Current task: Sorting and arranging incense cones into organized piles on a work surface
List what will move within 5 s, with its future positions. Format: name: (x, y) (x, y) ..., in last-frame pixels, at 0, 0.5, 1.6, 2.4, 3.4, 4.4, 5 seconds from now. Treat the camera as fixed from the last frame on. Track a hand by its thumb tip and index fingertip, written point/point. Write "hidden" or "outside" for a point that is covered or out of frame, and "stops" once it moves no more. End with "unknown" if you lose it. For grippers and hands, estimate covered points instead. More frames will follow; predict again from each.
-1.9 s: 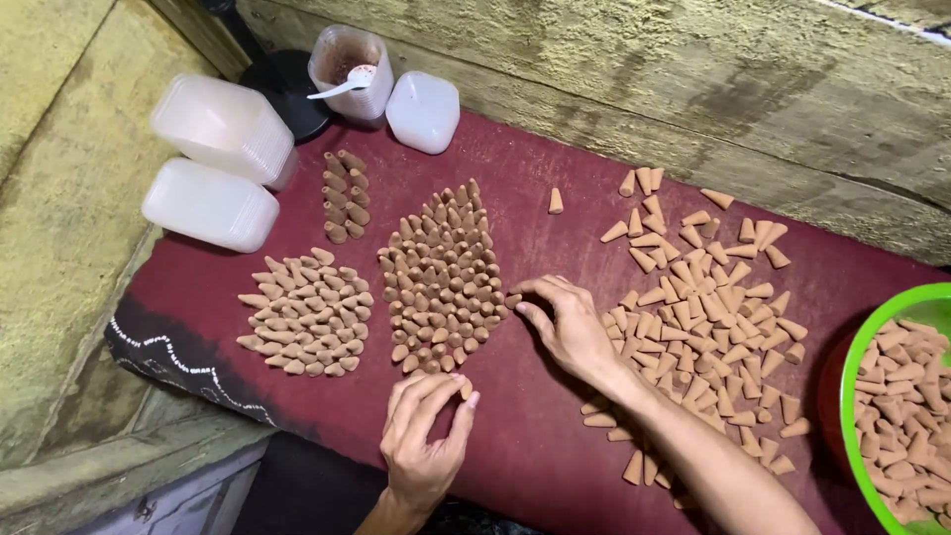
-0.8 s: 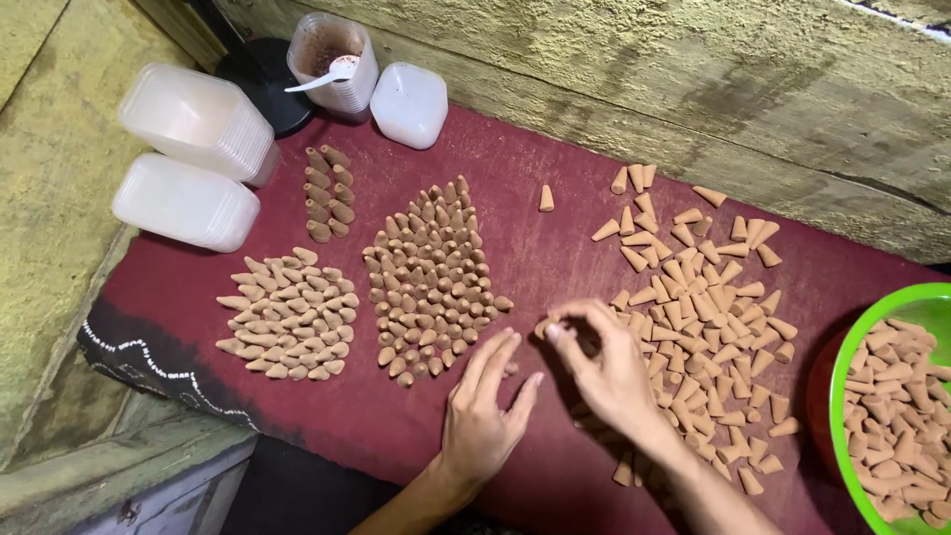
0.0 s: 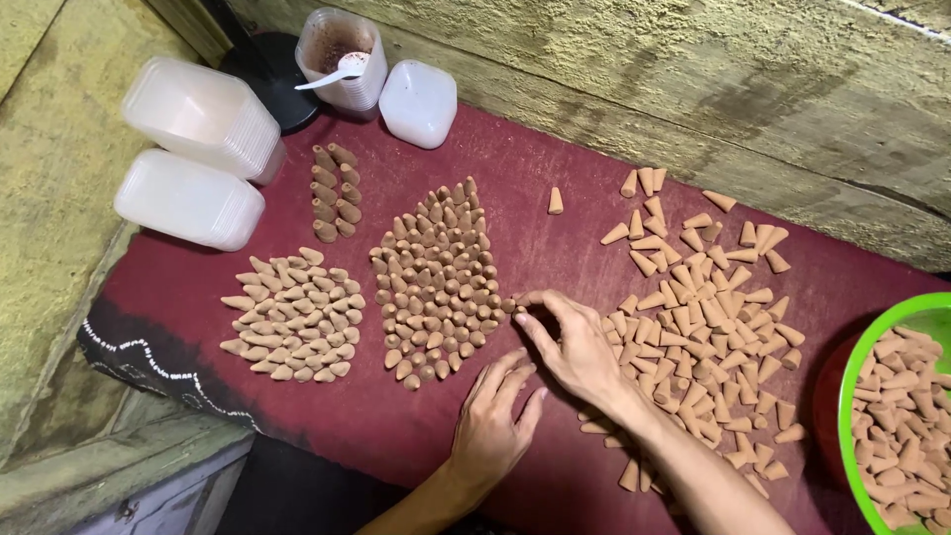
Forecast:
brown incense cone: (520, 309) (536, 299) (503, 293) stops
left hand: (541, 389)/(535, 365) (539, 387)/(534, 366) (536, 386)/(532, 368) (534, 386)/(531, 370) (535, 386)/(532, 371) (555, 395)/(550, 369) (705, 331)/(706, 301)
right hand: (520, 317)/(517, 304) (540, 305)/(538, 294) (520, 321)/(512, 304) (510, 317)/(515, 305) (510, 318)/(516, 303) (590, 333)/(590, 317) (732, 340)/(745, 324)

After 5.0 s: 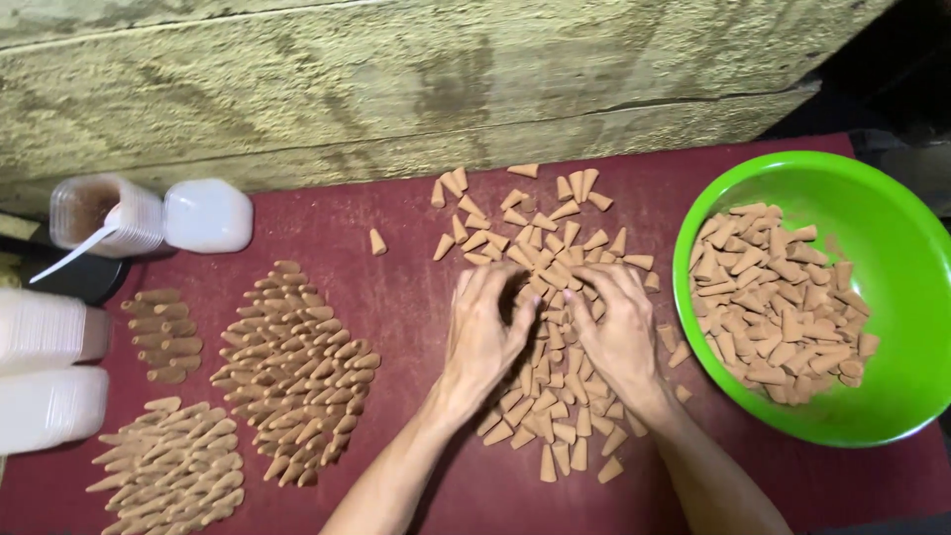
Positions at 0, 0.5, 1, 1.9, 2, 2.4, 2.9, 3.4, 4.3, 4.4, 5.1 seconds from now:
brown incense cone: hidden hidden hidden hidden hidden (565, 270) (404, 362) (320, 334) (324, 346) (323, 346) (326, 338)
left hand: (532, 302)/(523, 274) (529, 252)/(526, 243) (542, 252)/(542, 235) (577, 284)/(572, 244) (580, 282)/(570, 247) (564, 278)/(563, 259) (404, 380)/(394, 364) (357, 471)/(361, 451) (381, 466)/(382, 450) (376, 466)/(379, 450) (443, 421)/(437, 410)
right hand: (571, 294)/(574, 274) (563, 296)/(565, 286) (584, 284)/(592, 272) (589, 275)/(592, 265) (588, 275)/(590, 267) (583, 283)/(578, 270) (430, 358)/(434, 317) (340, 335)/(336, 316) (348, 344)/(336, 328) (349, 341)/(335, 325) (483, 348)/(482, 327)

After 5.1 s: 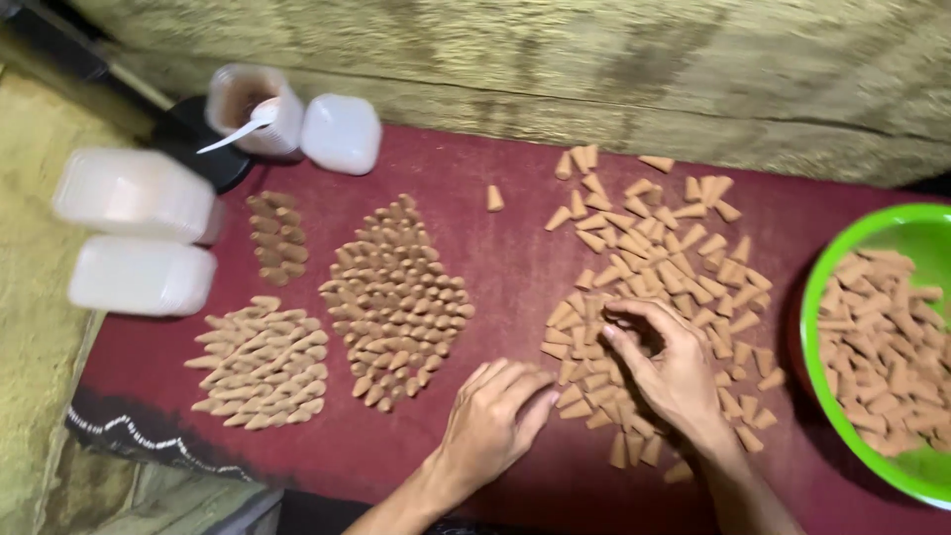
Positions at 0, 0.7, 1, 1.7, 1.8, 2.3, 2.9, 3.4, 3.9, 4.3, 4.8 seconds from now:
brown incense cone: hidden hidden hidden (698, 246) (698, 244) (608, 319) (449, 265) (445, 265) (439, 274) stops
brown incense cone: hidden hidden hidden (710, 241) (711, 238) (591, 376) (450, 406) (456, 392) (458, 391) (488, 387) (436, 251)
left hand: (558, 391)/(552, 379) (700, 286)/(706, 266) (684, 276)/(691, 259) (688, 252)/(710, 240) (691, 247)/(717, 232) (593, 386)/(601, 360) (465, 406)/(464, 390) (460, 396)/(459, 380) (467, 398)/(459, 382) (492, 396)/(483, 387) (475, 420)/(471, 409)
right hand: (606, 330)/(606, 310) (708, 303)/(736, 275) (698, 272)/(715, 252) (718, 271)/(718, 247) (713, 268)/(711, 250) (622, 332)/(616, 312) (447, 265)/(440, 258) (448, 270)/(434, 250) (466, 371)/(460, 350) (487, 400)/(481, 374) (441, 254)/(433, 236)

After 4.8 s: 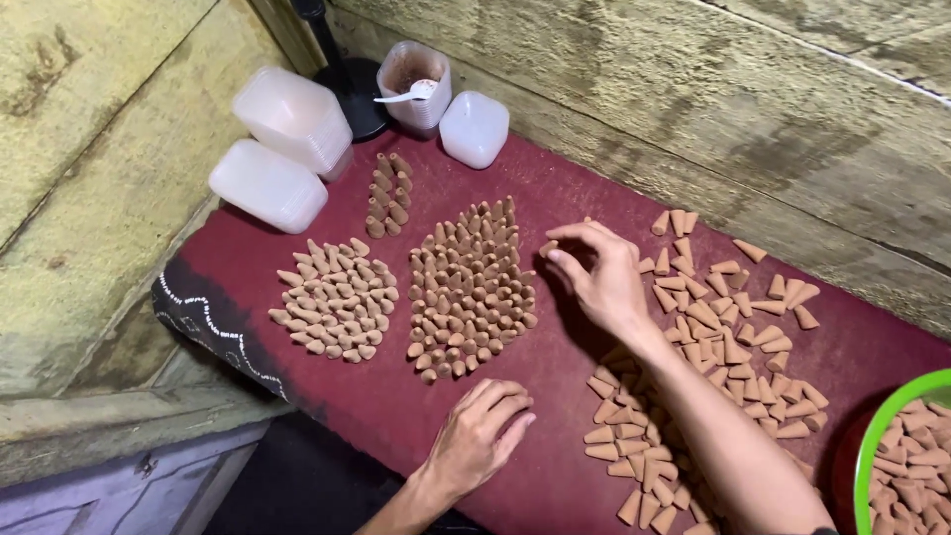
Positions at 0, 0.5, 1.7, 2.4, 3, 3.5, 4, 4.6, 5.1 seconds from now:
brown incense cone: (547, 250) (523, 259) hidden hidden hidden hidden hidden hidden hidden
brown incense cone: hidden hidden hidden (694, 268) (659, 264) (543, 242) (529, 240) stops
brown incense cone: hidden hidden hidden (674, 262) (617, 266) (536, 209) (531, 217) (530, 229) (530, 228)
left hand: (532, 413)/(532, 402) (528, 409)/(527, 402) (678, 262)/(669, 254) (681, 267)/(679, 256) (621, 281)/(626, 263) (536, 214)/(545, 204) (528, 223)/(531, 219) (531, 230)/(533, 231) (528, 231)/(533, 228)
right hand: (551, 254)/(548, 236) (528, 265)/(522, 250) (732, 356)/(742, 339) (702, 290)/(700, 283) (672, 273)/(660, 257) (550, 247)/(545, 235) (535, 246)/(530, 238) (532, 244)/(527, 235) (540, 250)/(538, 238)

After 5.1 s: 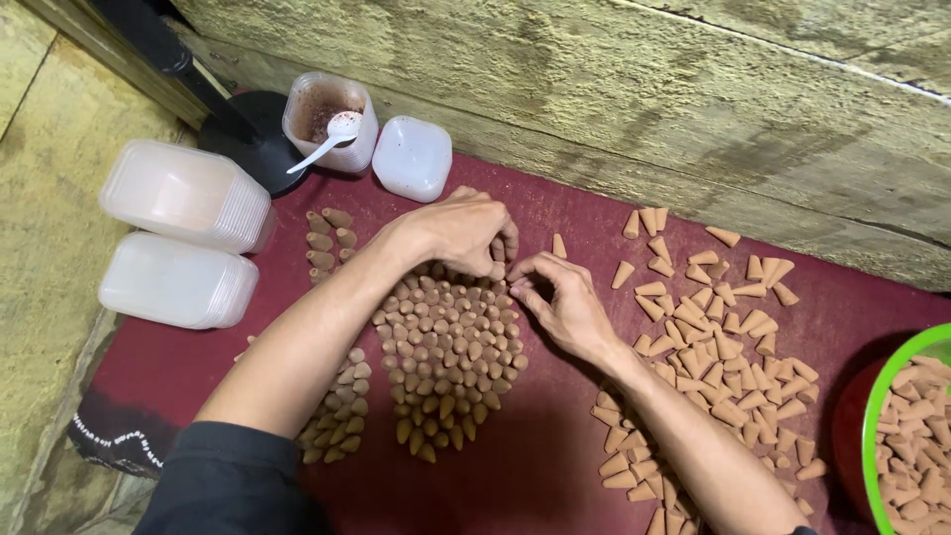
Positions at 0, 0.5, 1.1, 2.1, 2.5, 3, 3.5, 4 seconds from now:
brown incense cone: hidden hidden hidden (703, 329) (614, 325) (493, 258) (485, 238) (478, 246)
brown incense cone: hidden hidden hidden hidden hidden (600, 295) (501, 252) (501, 253)
left hand: (496, 277)/(501, 269) (611, 278)/(624, 250) (755, 303)/(749, 285) (687, 333)/(691, 325) (609, 332)/(614, 316) (490, 266)/(497, 250) (479, 240)/(491, 233) (474, 252)/(485, 252)
right hand: (514, 293)/(510, 282) (648, 319)/(650, 299) (768, 394)/(777, 373) (751, 293)/(774, 276) (760, 297)/(765, 287) (587, 305)/(593, 289) (498, 262)/(499, 246) (504, 265)/(506, 243)

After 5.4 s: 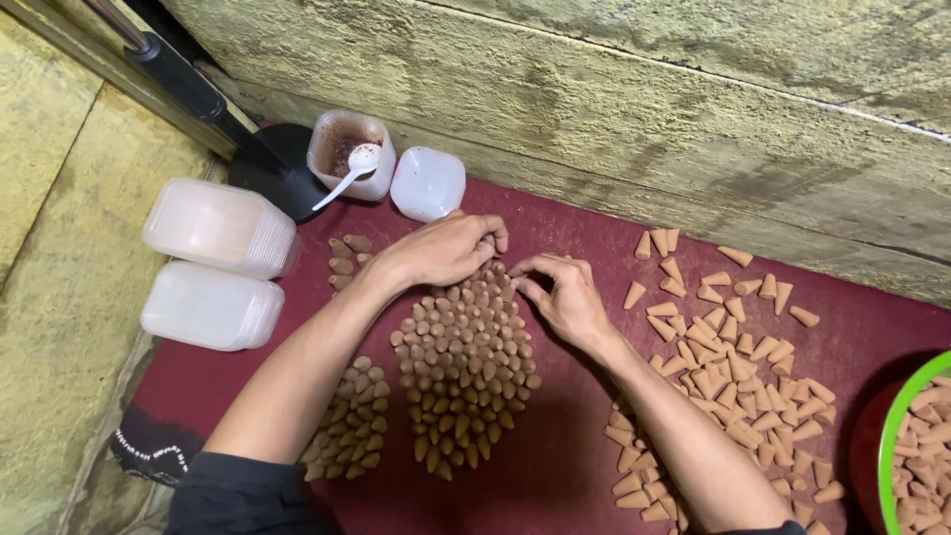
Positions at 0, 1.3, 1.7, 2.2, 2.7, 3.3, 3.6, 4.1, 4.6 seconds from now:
left hand: (486, 254)/(506, 239) (541, 273)/(561, 250) (628, 390)/(644, 356) (723, 502)/(720, 456) (724, 453)/(728, 418) (724, 432)/(730, 411) (736, 442)/(731, 414) (684, 413)/(695, 369) (617, 410)/(623, 387)
right hand: (514, 286)/(509, 280) (582, 311)/(582, 297) (694, 401)/(695, 387) (777, 503)/(788, 479) (767, 469)/(779, 456) (782, 425)/(794, 410) (773, 419)/(786, 409) (781, 429)/(798, 410) (736, 449)/(749, 431)

